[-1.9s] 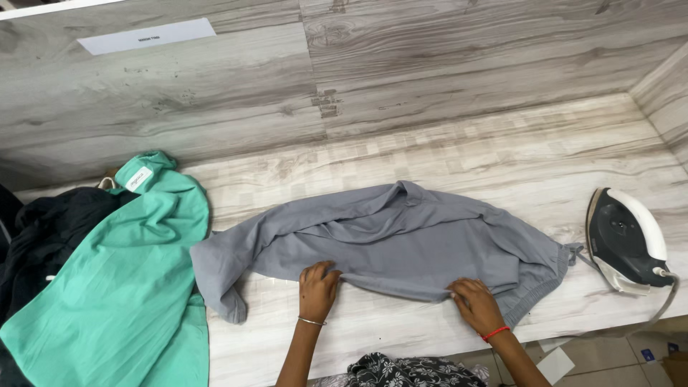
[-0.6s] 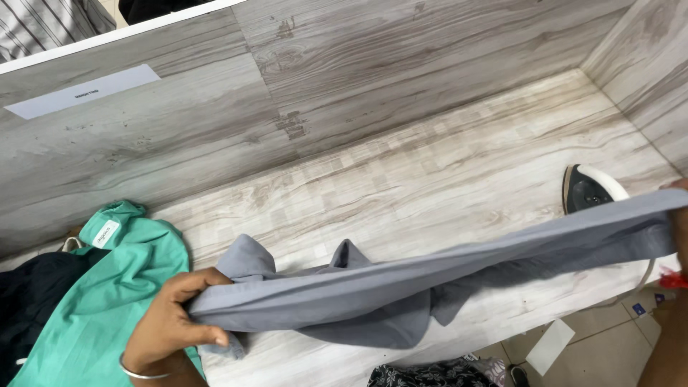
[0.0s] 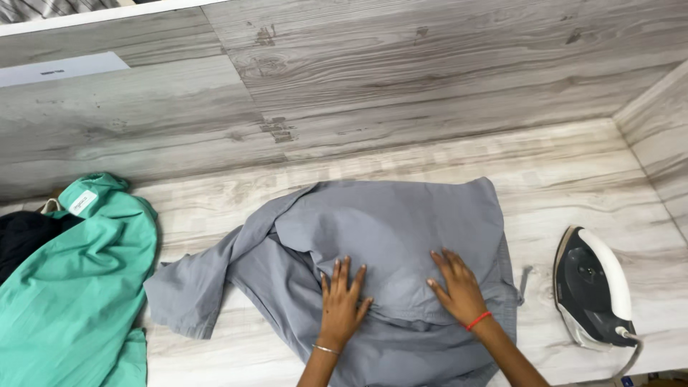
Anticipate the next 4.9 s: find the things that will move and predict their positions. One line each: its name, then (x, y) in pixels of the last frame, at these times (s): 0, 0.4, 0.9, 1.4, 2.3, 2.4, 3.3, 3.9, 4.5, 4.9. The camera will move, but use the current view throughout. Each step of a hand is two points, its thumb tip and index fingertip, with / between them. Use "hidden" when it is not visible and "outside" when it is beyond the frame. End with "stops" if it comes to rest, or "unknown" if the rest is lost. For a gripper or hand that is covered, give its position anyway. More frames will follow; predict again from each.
gray drawstring pants: (376, 274) (411, 261) (421, 260) (418, 273) (400, 299) (396, 302) (380, 266) (352, 288) (344, 282) (348, 276)
black and white iron: (591, 286) (591, 286) (591, 286) (591, 286) (591, 286) (591, 286) (591, 286) (591, 286) (591, 286) (587, 269)
left hand: (372, 298)/(362, 266) (426, 365)/(417, 329) (297, 297)/(280, 279) (253, 266)/(224, 255) (234, 343)/(234, 341) (219, 324)/(215, 330) (285, 295)/(265, 263) (215, 320)/(187, 296) (394, 313)/(388, 280) (469, 321)/(457, 281)
right hand: (429, 280)/(434, 251) (489, 237)/(492, 212) (367, 295)/(359, 267) (384, 325)/(371, 310) (372, 319)/(373, 285) (370, 322)/(372, 288) (425, 288)/(432, 264) (401, 297)/(412, 275) (471, 315)/(484, 294) (583, 286)/(590, 271)

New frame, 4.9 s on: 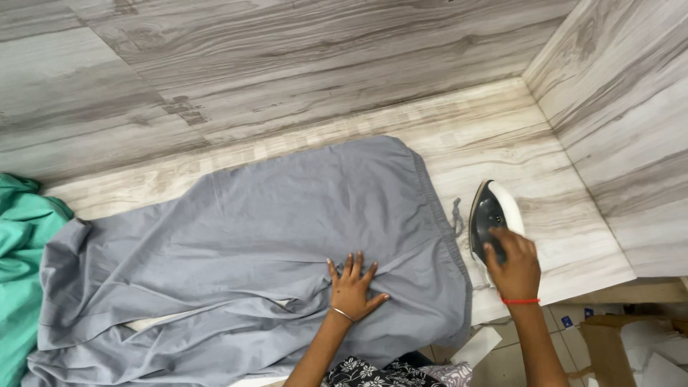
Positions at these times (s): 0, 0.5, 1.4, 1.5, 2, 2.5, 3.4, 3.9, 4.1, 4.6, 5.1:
gray drawstring pants: (274, 269) (297, 247) (303, 242) (288, 267) stops
black and white iron: (496, 229) (502, 227) (506, 221) (509, 223) (415, 214) (402, 219) (413, 193) (417, 211) (406, 201) (436, 154) (414, 189)
left hand: (388, 296)/(377, 258) (446, 191)/(440, 173) (448, 187)/(436, 159) (427, 221)/(417, 191) (367, 311)/(340, 277) (369, 339)/(348, 290) (461, 319)/(444, 274) (470, 313)/(456, 276) (436, 277)/(428, 257) (433, 274)/(412, 244) (348, 308)/(309, 292)
right hand: (487, 246)/(493, 231) (508, 222)/(514, 197) (512, 216)/(518, 193) (511, 217)/(521, 192) (412, 210)/(413, 181) (402, 208)/(405, 182) (409, 186)/(404, 165) (419, 221)/(400, 207) (402, 210)/(395, 192) (428, 140)/(440, 130) (413, 195)/(403, 179)

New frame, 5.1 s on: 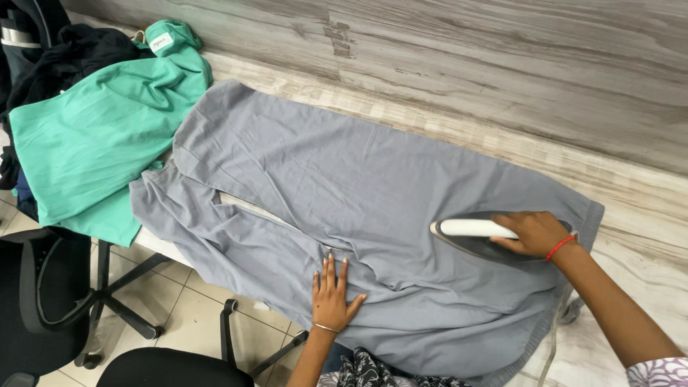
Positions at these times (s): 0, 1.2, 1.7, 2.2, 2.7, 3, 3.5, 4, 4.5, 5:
gray drawstring pants: (355, 231) (359, 236) (362, 236) (365, 239) (367, 226) (376, 241) (371, 232) stops
black and white iron: (497, 233) (475, 244) (441, 231) (391, 245) (446, 221) (499, 228) (445, 230) (430, 199) (405, 204) (384, 216)
left hand: (367, 294)/(344, 258) (350, 257)/(339, 247) (385, 305)/(385, 296) (384, 312)/(381, 307) (390, 276)/(394, 241) (423, 306)/(424, 265) (332, 240)/(308, 211) (308, 235)/(285, 212) (305, 235)/(283, 212) (301, 235)/(278, 211)
right hand: (493, 238)/(493, 217) (465, 239)/(477, 229) (425, 220)/(443, 218) (382, 242)/(389, 227) (448, 205)/(465, 209) (508, 208)/(525, 215) (442, 239)/(440, 219) (421, 188)/(435, 180) (396, 193)/(413, 190) (373, 219)/(388, 206)

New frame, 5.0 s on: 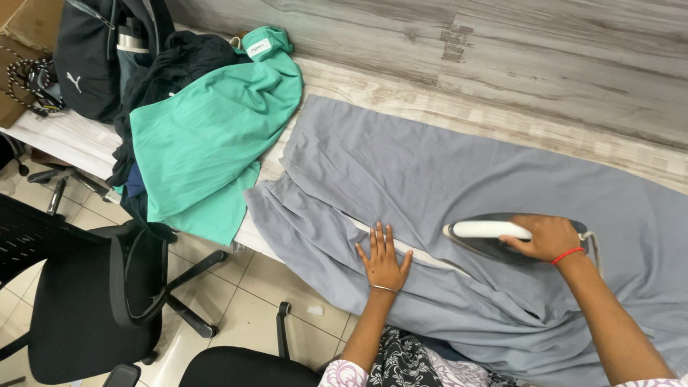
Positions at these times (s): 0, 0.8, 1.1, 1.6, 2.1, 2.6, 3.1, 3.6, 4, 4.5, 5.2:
gray drawstring pants: (462, 256) (462, 256) (462, 256) (462, 256) (462, 256) (462, 256) (462, 256) (462, 256) (462, 256) (462, 256) (450, 238)
black and white iron: (511, 235) (493, 239) (475, 220) (473, 234) (468, 240) (480, 207) (450, 193) (431, 191) (431, 168) (411, 187) (395, 183)
left hand: (410, 251)/(385, 225) (388, 235)/(364, 217) (408, 237)/(390, 213) (404, 243)/(382, 222) (407, 191)/(400, 166) (346, 185)/(334, 160) (342, 185)/(330, 162) (353, 205)/(344, 182) (349, 202)/(337, 182) (346, 200)/(332, 182) (309, 208)/(287, 196)
right hand: (500, 238)/(512, 225) (484, 249)/(483, 229) (464, 219)/(475, 211) (460, 236)/(470, 219) (456, 246)/(462, 227) (477, 189)/(497, 197) (442, 187)/(461, 187) (418, 197)/(427, 186) (419, 150)/(438, 156) (397, 196)/(409, 184) (385, 193)/(391, 180)

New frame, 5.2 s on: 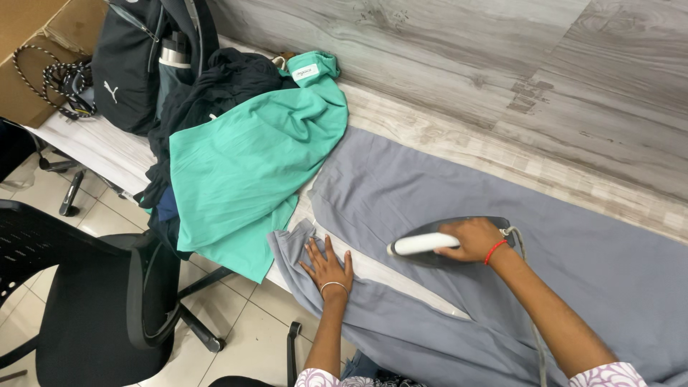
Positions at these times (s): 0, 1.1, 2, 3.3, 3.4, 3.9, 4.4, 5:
gray drawstring pants: (484, 292) (492, 299) (477, 306) stops
black and white iron: (447, 242) (425, 242) (404, 219) (360, 212) (371, 205) (374, 173) (362, 180) (379, 190)
left hand: (347, 251)/(324, 235) (337, 217)/(333, 214) (309, 216)/(305, 207) (312, 221)/(312, 196) (311, 222)/(313, 198) (308, 224)/(312, 197) (310, 224)/(316, 198) (324, 215)/(324, 196)
right hand: (437, 252)/(442, 236) (412, 238)/(427, 231) (396, 207)/(417, 210) (345, 210)/(364, 204) (358, 199)/(378, 198) (362, 160)/(379, 160) (355, 171)/(368, 149) (374, 178)/(390, 157)

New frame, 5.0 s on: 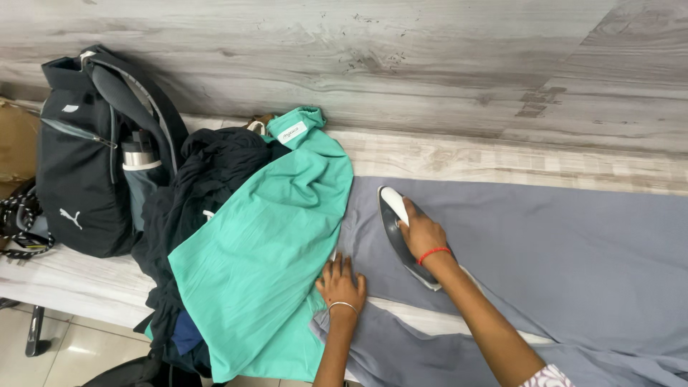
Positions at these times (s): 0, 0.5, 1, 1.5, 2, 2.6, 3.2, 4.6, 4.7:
gray drawstring pants: (532, 301) (532, 301) (532, 301) (532, 301) (532, 301) (530, 295) (505, 250) (544, 281) (543, 279)
black and white iron: (409, 233) (433, 241) (476, 235) (558, 261) (591, 270) outside outside outside outside
left hand: (357, 275)/(348, 253) (370, 231)/(354, 208) (370, 234)/(353, 210) (368, 230)/(351, 207) (540, 298)/(523, 266) outside (606, 220)/(592, 194) (493, 258)/(473, 232) (493, 244)/(471, 218)
right hand: (400, 223)/(407, 196) (426, 233)/(437, 207) (474, 223)/(489, 203) (556, 246)/(578, 228) (575, 255)/(589, 229) outside outside outside outside/(685, 241)

